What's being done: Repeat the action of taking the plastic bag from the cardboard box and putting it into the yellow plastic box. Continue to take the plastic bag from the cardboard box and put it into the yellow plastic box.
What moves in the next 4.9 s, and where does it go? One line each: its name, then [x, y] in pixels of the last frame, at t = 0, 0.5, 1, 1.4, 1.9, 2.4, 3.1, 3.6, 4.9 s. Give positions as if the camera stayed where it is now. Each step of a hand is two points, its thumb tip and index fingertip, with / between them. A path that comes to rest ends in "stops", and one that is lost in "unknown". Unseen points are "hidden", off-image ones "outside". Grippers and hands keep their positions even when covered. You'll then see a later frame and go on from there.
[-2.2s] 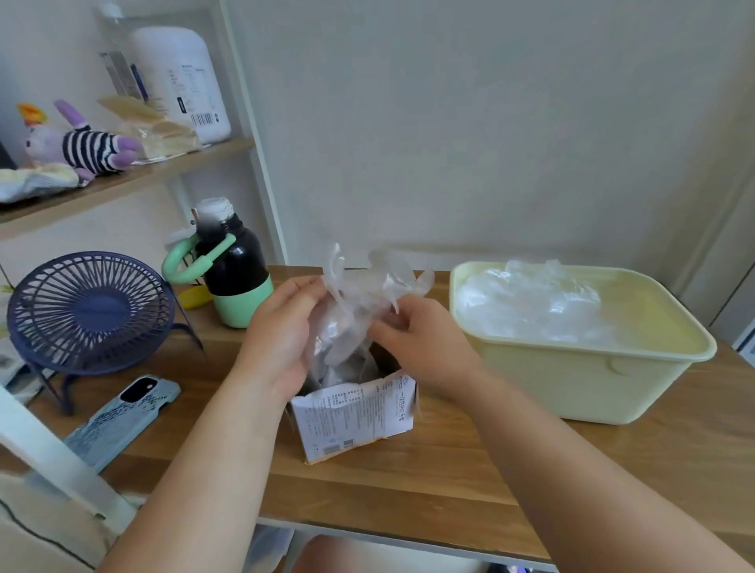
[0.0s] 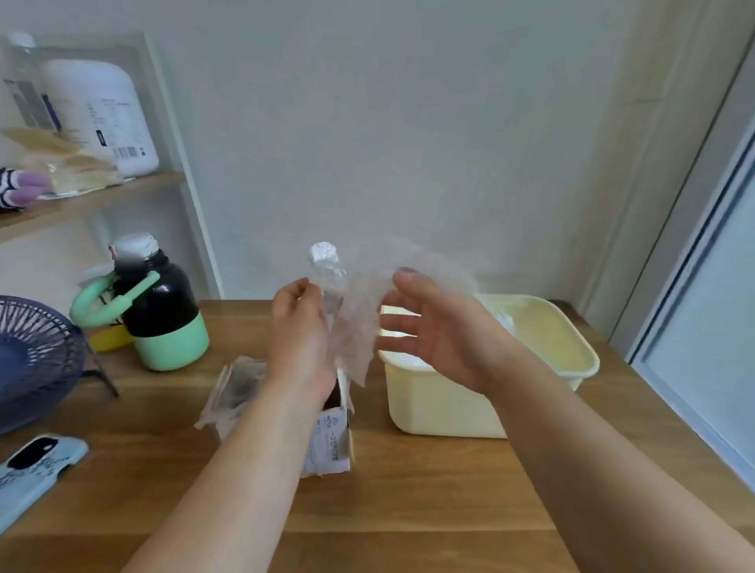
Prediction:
clear plastic bag: [372, 301] [453, 305] [487, 309] [474, 319] [484, 327] [477, 347] [455, 337] [455, 337] hidden
clear plastic bag: hidden hidden hidden hidden hidden hidden hidden [279, 392] [418, 353]
left hand: [319, 281]/[316, 270] [440, 280]/[409, 229] [432, 268]/[435, 268] [499, 321]/[434, 227] [482, 300]/[474, 275] [461, 371]/[473, 336] [431, 312]/[429, 303] [269, 390]/[279, 356] [382, 293]/[389, 291]
right hand: [374, 290]/[360, 285] [467, 294]/[471, 297] [505, 284]/[501, 288] [510, 280]/[503, 290] [529, 297]/[534, 316] [486, 373]/[479, 332] [466, 306]/[464, 283] [321, 374]/[314, 353] [427, 349]/[421, 326]

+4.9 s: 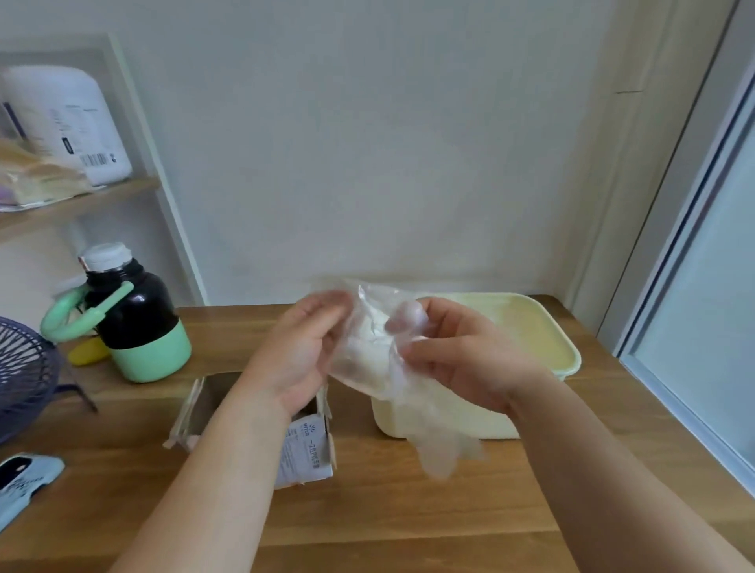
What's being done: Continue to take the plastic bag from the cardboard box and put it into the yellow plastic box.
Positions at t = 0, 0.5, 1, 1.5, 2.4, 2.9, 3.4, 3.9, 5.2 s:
clear plastic bag: [387, 360] [416, 378] [437, 337] [471, 333] [456, 347] [415, 342] stops
clear plastic bag: hidden hidden hidden hidden hidden hidden [278, 416] [262, 405] [286, 333]
left hand: [355, 298]/[362, 295] [422, 287]/[415, 264] [405, 294]/[414, 288] [481, 301]/[465, 272] [434, 380]/[438, 352] [366, 335]/[373, 319] [265, 417]/[287, 395] [261, 375]/[265, 375] [263, 311]/[277, 307]
right hand: [400, 355]/[392, 331] [423, 315]/[414, 301] [482, 264]/[473, 278] [508, 312]/[500, 305] [490, 377]/[482, 361] [420, 310]/[414, 293] [314, 388]/[295, 357] [315, 388]/[296, 360] [330, 328]/[341, 321]

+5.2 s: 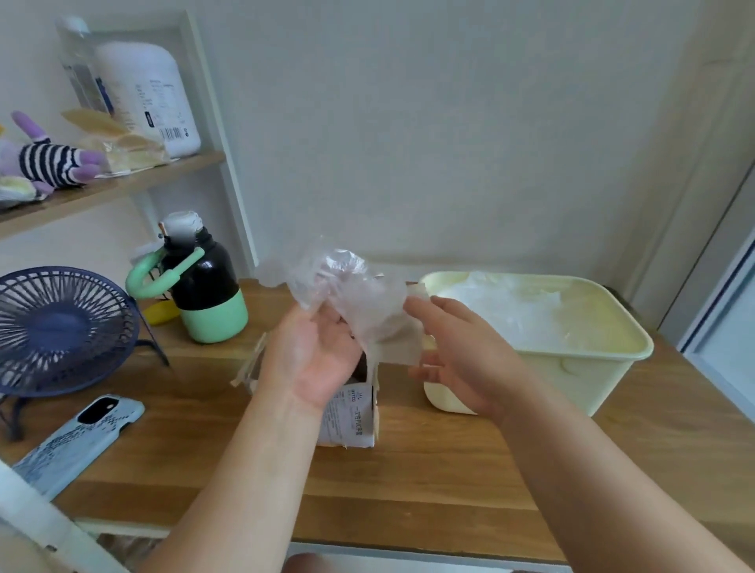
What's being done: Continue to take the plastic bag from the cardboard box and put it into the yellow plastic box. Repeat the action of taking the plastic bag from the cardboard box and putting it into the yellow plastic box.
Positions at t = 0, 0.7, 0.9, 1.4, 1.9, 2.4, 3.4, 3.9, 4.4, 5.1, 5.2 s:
clear plastic bag: [354, 298] [465, 289] [482, 305] [517, 321] [510, 322] [499, 331] [504, 314] stops
clear plastic bag: hidden hidden hidden hidden hidden hidden [329, 376] [327, 362] [330, 353] [342, 286] [374, 291]
left hand: [334, 275]/[349, 270] [460, 252]/[457, 266] [438, 270]/[439, 268] [517, 321]/[525, 308] [500, 311]/[508, 311] [487, 358]/[480, 339] [331, 364]/[338, 364] [321, 326]/[329, 327] [320, 315]/[325, 320] [315, 248]/[333, 250] [348, 240]/[370, 244]
right hand: [398, 295]/[403, 291] [516, 293]/[512, 249] [546, 265]/[549, 259] [582, 308]/[558, 284] [535, 310]/[527, 293] [541, 355]/[532, 344] [356, 351]/[353, 321] [355, 350]/[352, 324] [333, 361]/[340, 321] [364, 280]/[388, 260] [407, 258]/[396, 271]

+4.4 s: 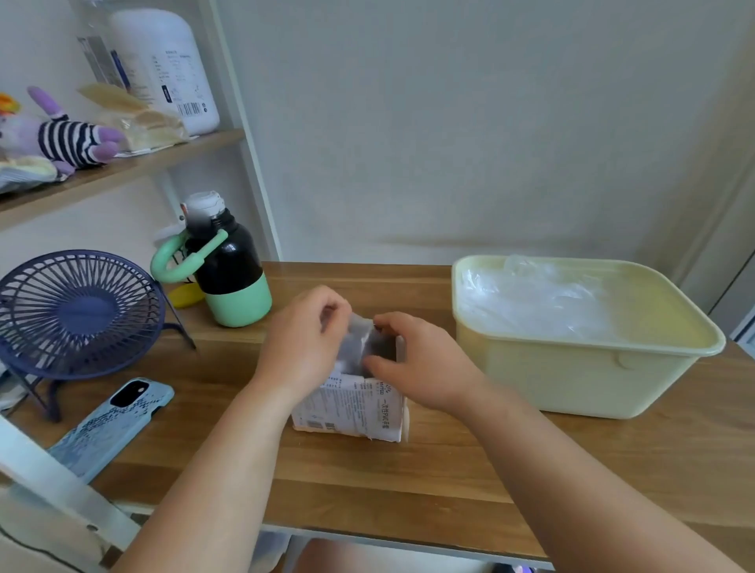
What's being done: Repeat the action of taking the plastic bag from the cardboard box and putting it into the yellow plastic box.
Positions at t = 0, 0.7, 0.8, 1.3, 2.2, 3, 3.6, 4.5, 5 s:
clear plastic bag: [359, 343] [372, 272] [409, 277] [520, 274] [559, 305] [538, 316] [543, 299] stops
clear plastic bag: hidden hidden hidden hidden hidden hidden hidden [326, 327] [354, 304]
left hand: [349, 303]/[354, 308] [345, 231]/[363, 234] [383, 223]/[404, 226] [470, 178]/[479, 203] [563, 249]/[563, 247] [518, 346]/[507, 316] [374, 332]/[385, 305] [278, 256]/[282, 251] [315, 246]/[333, 255]
right hand: [364, 352]/[369, 309] [403, 267]/[422, 244] [453, 243]/[432, 256] [554, 262]/[565, 221] [640, 280]/[651, 244] [581, 344]/[569, 308] [437, 299]/[427, 283] [389, 315]/[390, 299] [429, 272]/[419, 265]

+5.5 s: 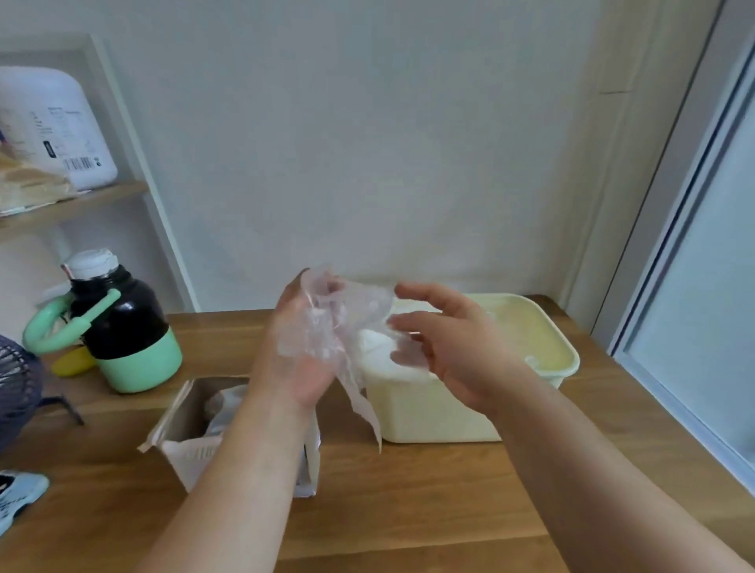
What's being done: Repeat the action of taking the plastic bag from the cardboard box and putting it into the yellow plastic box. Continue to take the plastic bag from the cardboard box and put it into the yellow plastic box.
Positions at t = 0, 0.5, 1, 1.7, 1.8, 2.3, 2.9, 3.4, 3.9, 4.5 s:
clear plastic bag: [342, 325] [431, 321] [424, 327] [457, 338] [456, 342] [451, 350] [443, 336] stops
clear plastic bag: hidden hidden hidden hidden hidden hidden hidden [262, 424] [241, 395] [227, 370]
left hand: [312, 290]/[332, 286] [479, 345]/[437, 259] [344, 284]/[324, 270] [440, 372]/[441, 329] [443, 376]/[444, 334] [417, 383]/[425, 363] [293, 373]/[305, 340] [259, 397]/[267, 410] [234, 341]/[236, 330] [180, 308]/[190, 307]
right hand: [388, 324]/[386, 294] [427, 299]/[439, 268] [491, 311]/[488, 270] [468, 336]/[465, 301] [475, 368]/[465, 327] [483, 374]/[471, 343] [325, 348]/[321, 332] [292, 398]/[280, 370] [272, 379]/[280, 357] [283, 344]/[284, 377]

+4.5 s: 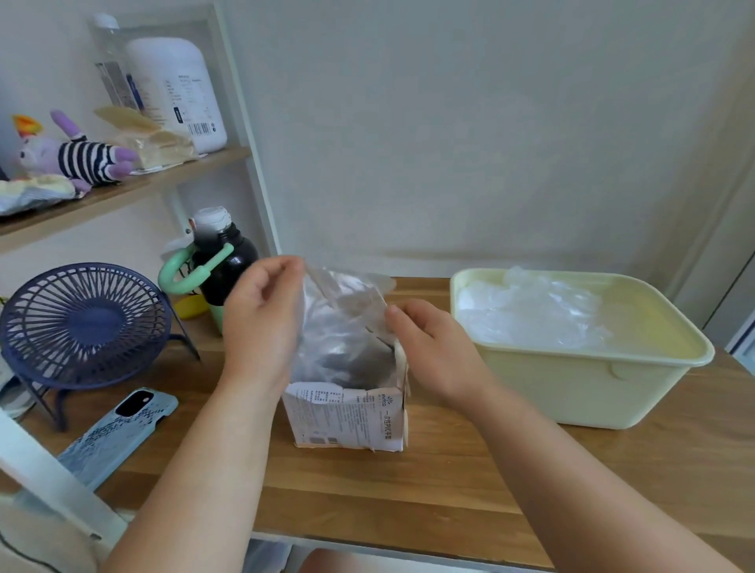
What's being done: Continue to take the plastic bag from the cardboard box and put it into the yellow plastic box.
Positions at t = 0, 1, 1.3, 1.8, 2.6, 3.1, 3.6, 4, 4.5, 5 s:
clear plastic bag: [340, 321] [445, 298] [524, 298] [541, 309] [557, 313] [544, 332] [531, 313] stops
clear plastic bag: hidden hidden hidden hidden hidden hidden hidden [358, 364] [358, 375] [342, 334]
left hand: [300, 260]/[308, 260] [414, 248]/[413, 254] [546, 300]/[486, 213] [518, 239]/[511, 211] [525, 345]/[530, 313] [509, 363]/[524, 345] [479, 290]/[485, 284] [367, 370]/[381, 358] [357, 342]/[355, 353] [297, 288]/[304, 286]
right hand: [389, 303]/[390, 334] [507, 227]/[494, 253] [555, 284]/[551, 241] [620, 301]/[572, 261] [595, 295]/[562, 269] [577, 364]/[555, 338] [538, 276]/[529, 248] [383, 351]/[378, 323] [390, 355]/[379, 334] [379, 325]/[385, 313]

